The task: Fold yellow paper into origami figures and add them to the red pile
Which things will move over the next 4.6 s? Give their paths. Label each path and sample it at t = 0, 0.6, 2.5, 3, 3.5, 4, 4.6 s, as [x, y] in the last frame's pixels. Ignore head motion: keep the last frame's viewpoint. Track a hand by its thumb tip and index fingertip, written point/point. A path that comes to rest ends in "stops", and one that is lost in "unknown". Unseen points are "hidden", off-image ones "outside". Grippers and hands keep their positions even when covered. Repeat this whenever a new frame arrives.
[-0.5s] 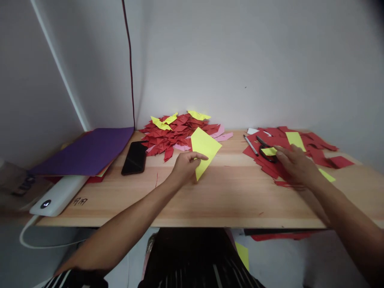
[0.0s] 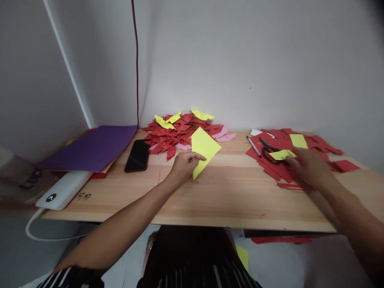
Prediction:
yellow origami paper: [205, 148] [205, 149] [190, 133] [192, 133] [195, 136] stops
black scissors: [269, 151] [269, 151] hidden [221, 160] stops
long yellow paper strip: [280, 154] [285, 155] [313, 164] stops
left hand: [198, 161]/[206, 160] [198, 161]/[205, 160] [190, 143]/[191, 145] [191, 148]/[193, 139] [194, 150]/[197, 141] stops

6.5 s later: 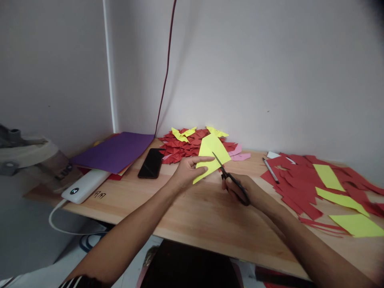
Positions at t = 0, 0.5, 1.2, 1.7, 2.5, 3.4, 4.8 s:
yellow origami paper: [211, 154] [214, 156] [215, 159] [214, 160] [217, 164] [216, 164] [216, 171]
left hand: [210, 169]/[214, 159] [212, 172]/[217, 162] [214, 174]/[218, 164] [214, 175]/[219, 165] [216, 180]/[222, 170] [217, 180]/[222, 169] [217, 185]/[224, 174]

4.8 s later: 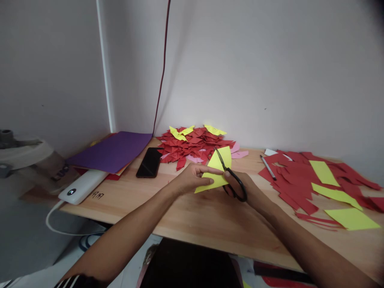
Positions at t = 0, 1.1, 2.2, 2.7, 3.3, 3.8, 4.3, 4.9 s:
yellow origami paper: [215, 170] [194, 156] [202, 162] [203, 162] [204, 166] [207, 167] stops
black scissors: [230, 175] [222, 178] hidden [254, 167] [250, 164] [256, 172] stops
short yellow paper offcut: hidden [232, 198] [292, 181] stops
left hand: [216, 183]/[223, 172] [194, 157]/[199, 151] [201, 160]/[198, 157] [200, 162]/[198, 157] [203, 164]/[203, 151] [206, 165]/[209, 152] [210, 171]/[217, 159] [211, 174]/[215, 167]
right hand: [223, 173]/[230, 193] [225, 185]/[229, 185] unknown

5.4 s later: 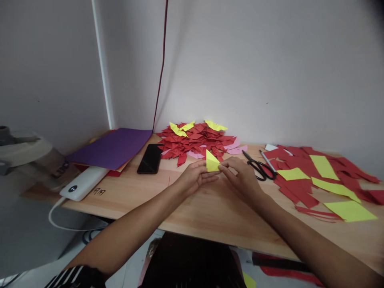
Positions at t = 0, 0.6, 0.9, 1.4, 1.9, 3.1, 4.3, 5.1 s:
yellow origami paper: [212, 162] [216, 162] [216, 162] [217, 164] [220, 169] [220, 171] [223, 171] [224, 169]
left hand: [211, 171]/[217, 163] [219, 173]/[220, 167] [219, 174]/[210, 159] [218, 173]/[213, 175] [219, 172]/[212, 174] [217, 177]/[216, 170] [215, 169]/[213, 168] [219, 175]/[216, 171]
right hand: [220, 167]/[220, 170] [224, 165]/[227, 171] [223, 166]/[226, 173] [221, 166]/[224, 171] [222, 165]/[228, 172] [220, 168]/[226, 172] [225, 161]/[225, 170] [226, 162]/[230, 172]

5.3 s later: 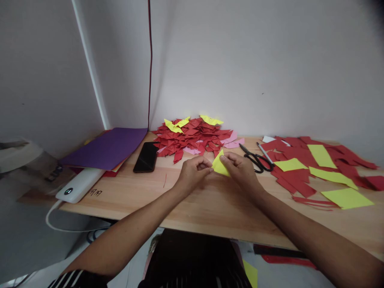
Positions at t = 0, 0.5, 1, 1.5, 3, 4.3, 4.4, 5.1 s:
yellow origami paper: [220, 164] [219, 166] [217, 170] [214, 164] [210, 161] [210, 161] [209, 161] [216, 163]
left hand: [214, 171]/[211, 168] [212, 170]/[207, 169] [215, 172]/[210, 172] [208, 169]/[207, 170] [212, 168]/[205, 174] [209, 166]/[203, 173] [209, 166]/[202, 173] [213, 170]/[206, 177]
right hand: [221, 157]/[226, 167] [221, 158]/[223, 168] [216, 162]/[222, 171] [209, 174]/[212, 174] [211, 172]/[213, 175] [216, 174]/[220, 180] [217, 172]/[221, 179] [213, 176]/[215, 178]

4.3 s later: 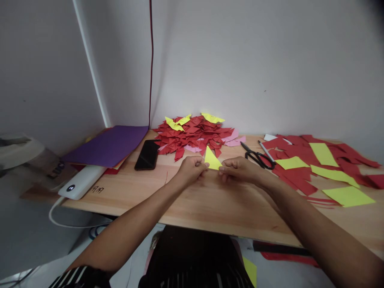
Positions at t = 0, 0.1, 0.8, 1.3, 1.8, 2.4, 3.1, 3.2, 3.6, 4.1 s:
yellow origami paper: [211, 159] [210, 159] [217, 161] [213, 158] [210, 158] [215, 176] [210, 176] [210, 176] [209, 168] [207, 167]
left hand: [211, 164]/[204, 171] [210, 164]/[204, 170] [215, 168]/[208, 175] [210, 164]/[204, 170] [207, 163]/[201, 169] [209, 174]/[205, 179] [209, 167]/[204, 175] [209, 167]/[205, 174] [204, 161]/[204, 167] [203, 160]/[202, 167]
right hand: [217, 172]/[221, 178] [218, 170]/[222, 176] [214, 174]/[216, 176] [216, 172]/[217, 176] [219, 171]/[221, 176] [210, 168]/[204, 163] [214, 166]/[213, 170] [214, 165]/[213, 170] [218, 161]/[218, 167] [225, 155]/[221, 158]

